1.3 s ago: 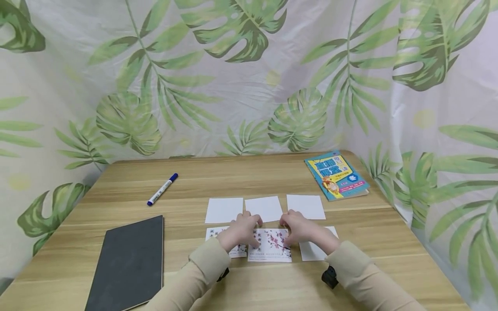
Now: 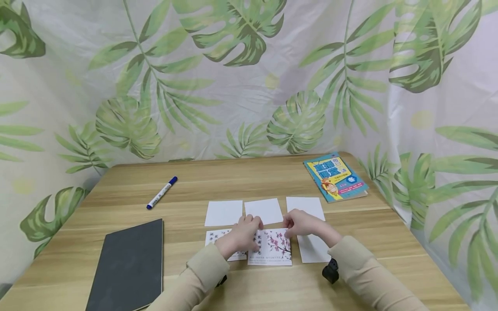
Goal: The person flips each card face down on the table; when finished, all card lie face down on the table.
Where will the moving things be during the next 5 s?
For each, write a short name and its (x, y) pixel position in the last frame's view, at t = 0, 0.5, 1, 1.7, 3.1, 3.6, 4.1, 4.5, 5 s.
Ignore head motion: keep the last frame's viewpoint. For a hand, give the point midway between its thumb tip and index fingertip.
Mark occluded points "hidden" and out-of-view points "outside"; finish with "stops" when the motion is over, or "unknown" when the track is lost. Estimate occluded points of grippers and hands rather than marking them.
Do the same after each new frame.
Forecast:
blossom-print card with white back: (269, 247) (271, 243) (274, 237) (276, 234) (272, 231) (271, 241) (272, 244) stops
left hand: (252, 238) (251, 237) (259, 226) (260, 213) (251, 219) (252, 226) (251, 232) (252, 233) (226, 220)
right hand: (275, 232) (275, 227) (275, 216) (269, 209) (272, 216) (269, 225) (269, 230) (271, 234) (263, 226)

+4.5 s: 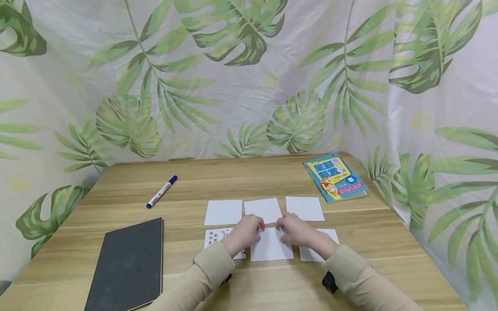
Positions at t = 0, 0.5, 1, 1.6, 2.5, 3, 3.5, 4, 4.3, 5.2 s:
left hand: (252, 232) (226, 219) (205, 231) (202, 234) (204, 238) (205, 238) (206, 236) (210, 237) (212, 228) (210, 221)
right hand: (270, 233) (263, 226) (239, 229) (232, 235) (233, 237) (231, 235) (230, 229) (227, 220) (223, 215) (215, 226)

